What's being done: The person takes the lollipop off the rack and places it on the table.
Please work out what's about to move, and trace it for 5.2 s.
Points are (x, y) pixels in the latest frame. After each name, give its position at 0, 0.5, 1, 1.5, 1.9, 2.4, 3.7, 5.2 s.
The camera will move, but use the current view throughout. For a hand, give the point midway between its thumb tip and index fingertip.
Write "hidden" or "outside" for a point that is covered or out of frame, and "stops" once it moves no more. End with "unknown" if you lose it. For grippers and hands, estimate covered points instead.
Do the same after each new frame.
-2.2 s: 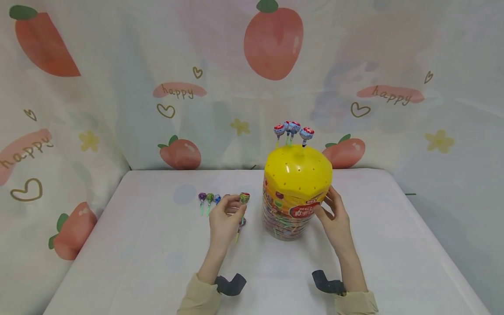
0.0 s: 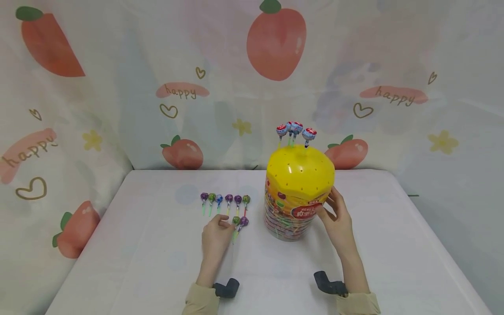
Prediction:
blue lollipop with yellow stick: (282, 130) (282, 130) (282, 130) (282, 130) (282, 130) (282, 130) (279, 130) (260, 157)
left hand: (241, 221) (243, 211) (253, 193) (261, 173) (267, 157) (276, 144) (288, 135) (268, 162)

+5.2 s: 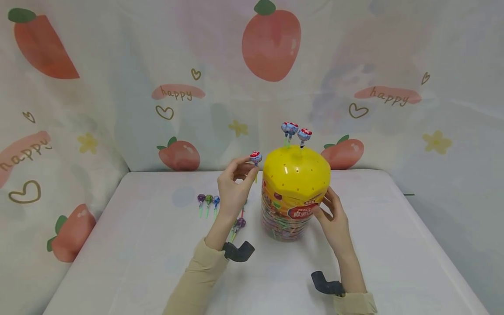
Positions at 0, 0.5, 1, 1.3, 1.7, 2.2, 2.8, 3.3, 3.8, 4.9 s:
blue lollipop with yellow stick: (256, 157) (241, 183) (235, 200) (233, 210) (225, 219) stops
left hand: (264, 163) (251, 189) (245, 205) (241, 215) (233, 224) (232, 227) (233, 227) (232, 226) (231, 220) (252, 195)

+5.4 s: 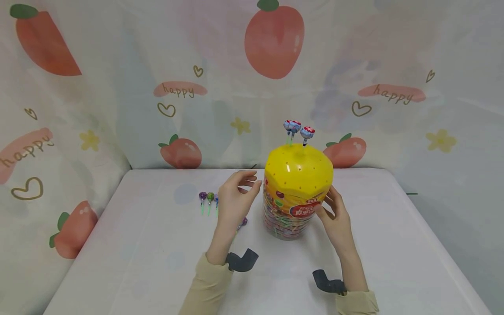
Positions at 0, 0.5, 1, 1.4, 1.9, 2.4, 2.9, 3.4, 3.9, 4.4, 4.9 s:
blue lollipop with yellow stick: (307, 132) (307, 132) (307, 132) (307, 132) (307, 132) (308, 128) (302, 136) (281, 160) (264, 178) (240, 193) (221, 200)
left hand: (268, 177) (282, 164) (296, 146) (307, 140) (315, 138) (315, 135) (308, 143) (288, 165) (272, 183) (249, 197) (230, 204)

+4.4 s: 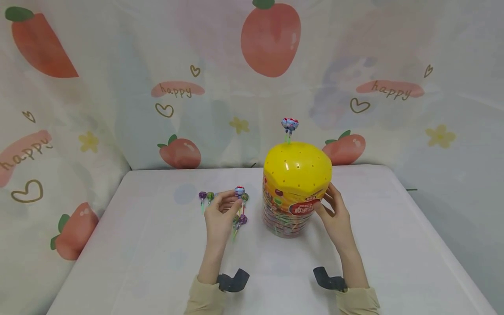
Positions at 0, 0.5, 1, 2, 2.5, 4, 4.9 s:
blue lollipop with yellow stick: (239, 192) (221, 199) (214, 209) (217, 217) (218, 217) hidden hidden
left hand: (249, 196) (230, 203) (222, 215) (224, 221) (223, 216) (246, 182) (282, 139)

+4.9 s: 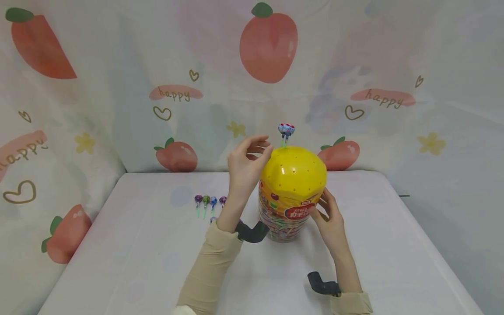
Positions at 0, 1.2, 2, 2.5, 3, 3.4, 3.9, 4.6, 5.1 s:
blue lollipop with green stick: (288, 130) (288, 128) (272, 131) (257, 153) (243, 178) (233, 193) (219, 203) (200, 215) (202, 219)
left hand: (279, 143) (298, 129) (282, 133) (267, 154) (253, 179) (244, 193) (229, 203) (212, 214) (213, 218)

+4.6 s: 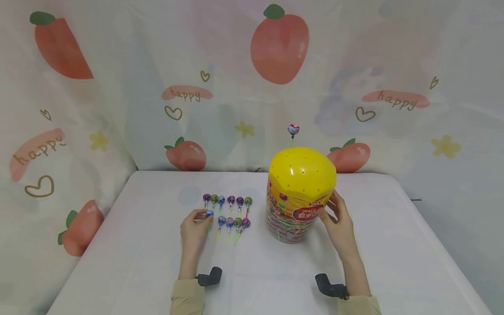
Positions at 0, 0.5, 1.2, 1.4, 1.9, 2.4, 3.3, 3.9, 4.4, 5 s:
left hand: (220, 213) (221, 217) (221, 218) (220, 217) (218, 212) (230, 200) (257, 161) (278, 142) (295, 130) (302, 129)

